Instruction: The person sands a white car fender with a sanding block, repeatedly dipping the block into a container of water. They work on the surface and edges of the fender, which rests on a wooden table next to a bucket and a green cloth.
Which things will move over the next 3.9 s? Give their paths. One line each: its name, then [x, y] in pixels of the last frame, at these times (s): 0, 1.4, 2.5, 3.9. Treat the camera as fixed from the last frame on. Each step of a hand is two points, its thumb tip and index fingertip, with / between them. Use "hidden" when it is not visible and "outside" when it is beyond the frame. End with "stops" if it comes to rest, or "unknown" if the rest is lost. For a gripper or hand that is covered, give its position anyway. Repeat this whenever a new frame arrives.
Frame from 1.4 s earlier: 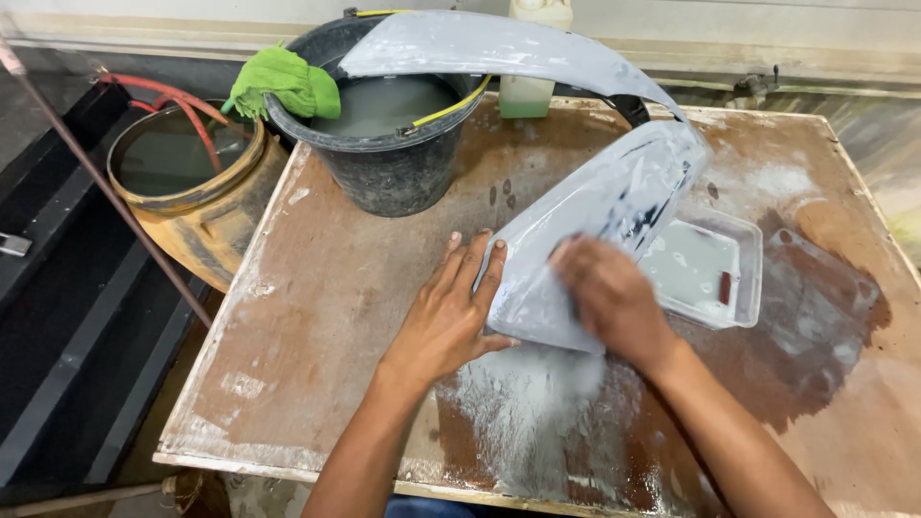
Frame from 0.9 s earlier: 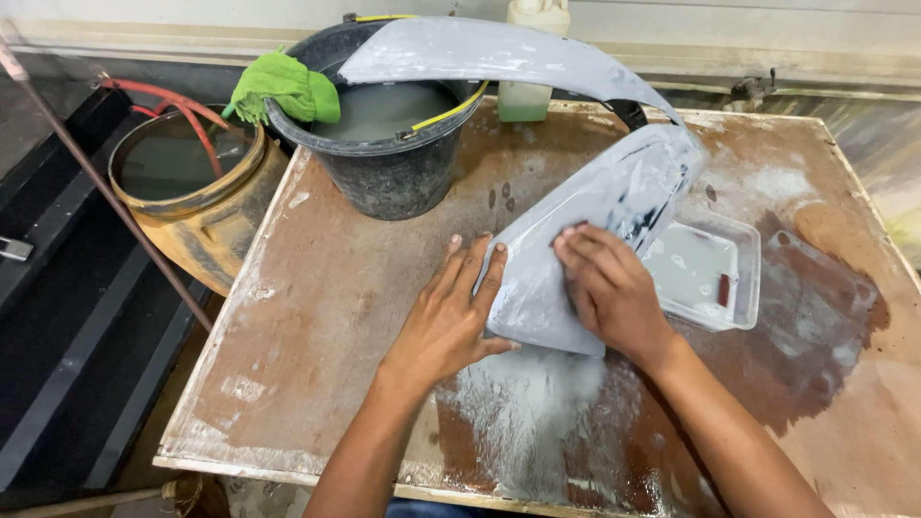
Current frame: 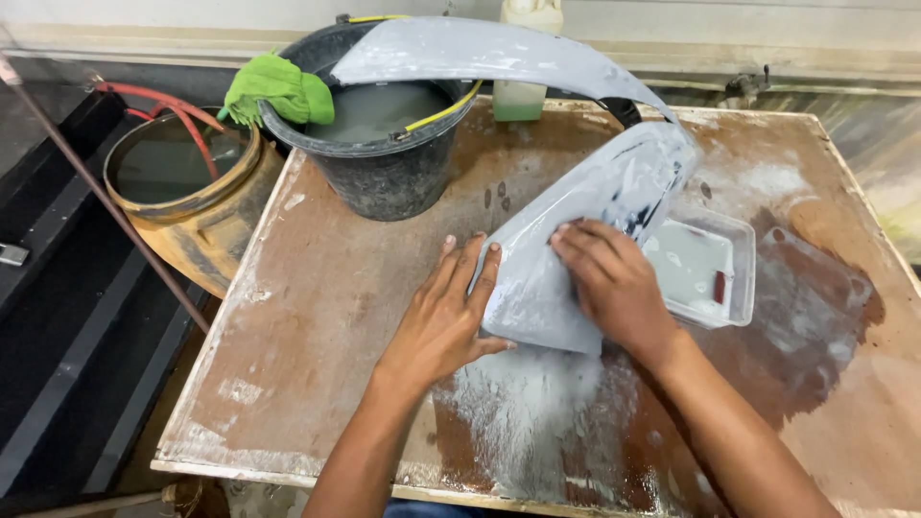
small dark red sanding block: [571, 226] [565, 235] [557, 274] [575, 230]
right hand: [567, 259]/[549, 238] [556, 266]/[542, 243] [559, 306]/[535, 284] [581, 261]/[556, 239]

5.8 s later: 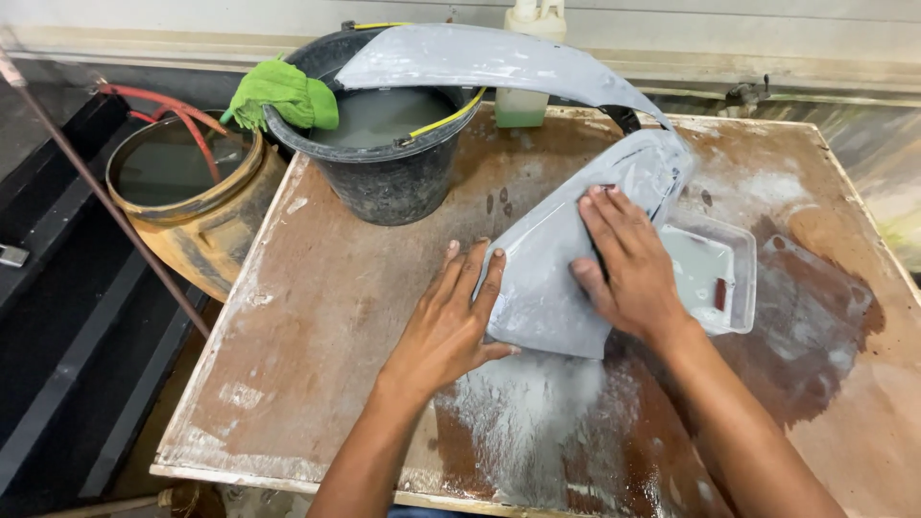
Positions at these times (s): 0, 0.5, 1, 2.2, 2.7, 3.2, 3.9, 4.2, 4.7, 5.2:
small dark red sanding block: [606, 190] [602, 179] [590, 182] [536, 220] [534, 233] [534, 258] [577, 227] [567, 248] [583, 228] [577, 229]
right hand: [573, 264]/[581, 201] [570, 248]/[579, 188] [558, 256]/[566, 193] [516, 293]/[511, 233] [517, 312]/[513, 250] [525, 339]/[516, 277] [548, 317]/[551, 242] [551, 326]/[550, 264] [556, 304]/[560, 241] [549, 309]/[553, 242]

